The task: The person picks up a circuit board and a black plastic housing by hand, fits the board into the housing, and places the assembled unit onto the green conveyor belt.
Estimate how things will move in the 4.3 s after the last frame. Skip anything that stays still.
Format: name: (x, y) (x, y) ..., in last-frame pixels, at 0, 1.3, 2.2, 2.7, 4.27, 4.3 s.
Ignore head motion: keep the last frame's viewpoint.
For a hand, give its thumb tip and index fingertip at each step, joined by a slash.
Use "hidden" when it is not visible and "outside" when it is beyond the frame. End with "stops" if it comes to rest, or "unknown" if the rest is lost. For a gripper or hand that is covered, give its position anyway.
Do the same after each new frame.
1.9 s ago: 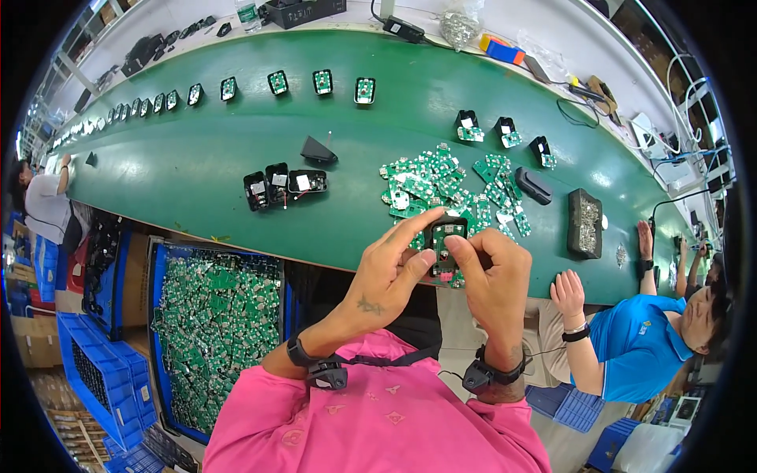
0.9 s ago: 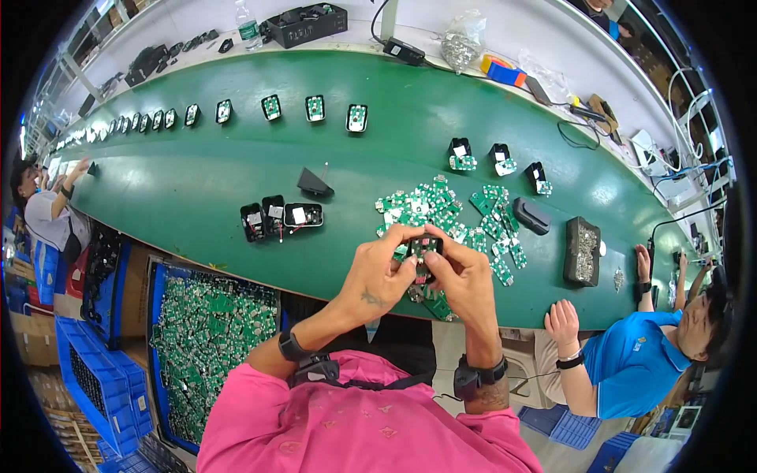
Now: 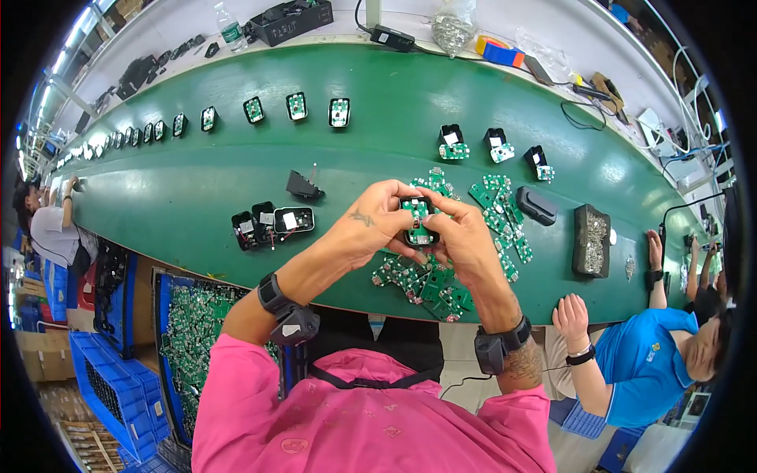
black housing with green circuit board: (418, 221) (349, 116) stops
black housing with green circuit board: (452, 143) (435, 172) (384, 279) (389, 305) (408, 304) (408, 303)
left hand: (415, 216)/(423, 196) (432, 194)/(445, 157) (392, 300)/(391, 231) (391, 323)/(410, 245) (415, 307)/(424, 251) (413, 302)/(424, 252)
right hand: (427, 217)/(416, 192) (440, 187)/(442, 183) (432, 292)/(433, 290) (429, 322)/(434, 318) (445, 301)/(456, 300) (443, 304)/(455, 303)

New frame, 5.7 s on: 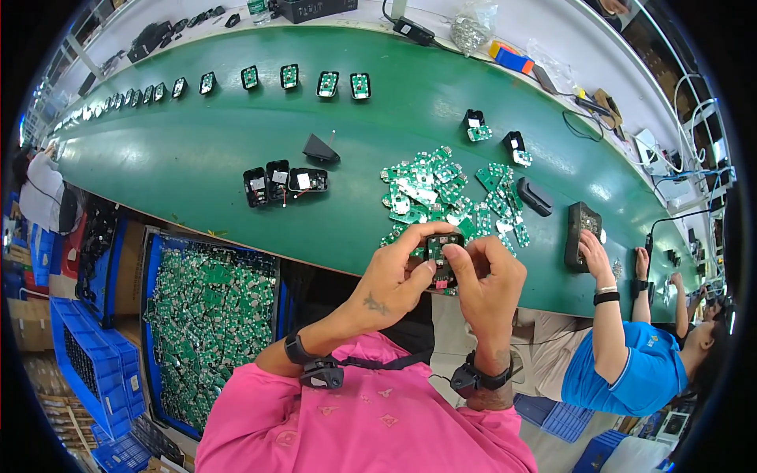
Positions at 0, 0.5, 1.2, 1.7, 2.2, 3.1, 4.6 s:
black housing with green circuit board: (444, 259) (443, 251) (398, 87) (385, 90) stops
black housing with green circuit board: (477, 127) (477, 127) (477, 127) (475, 118) (449, 155) (429, 227) (427, 238)
left hand: (432, 269)/(447, 227) (429, 253)/(441, 217) (420, 113)/(416, 80) (458, 140)/(470, 113) (437, 189)/(449, 153) (421, 254)/(434, 196) (418, 262)/(439, 215)
right hand: (453, 248)/(466, 254) (451, 254)/(456, 216) (481, 146)/(494, 135) (474, 136)/(475, 142) (451, 182)/(452, 177) (450, 254)/(454, 255) (442, 261)/(445, 253)

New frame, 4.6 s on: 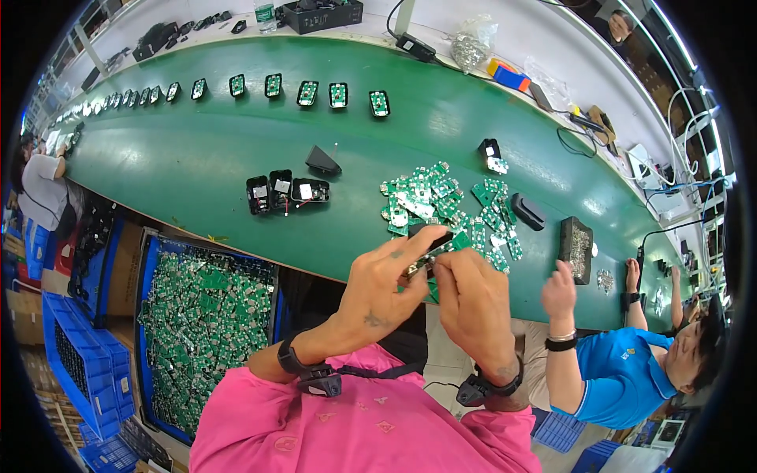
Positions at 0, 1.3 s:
black housing with green circuit board: (428, 248) (407, 274)
left hand: (415, 272)/(436, 228) (396, 281)/(397, 247)
right hand: (439, 271)/(442, 264) (424, 298)/(422, 306)

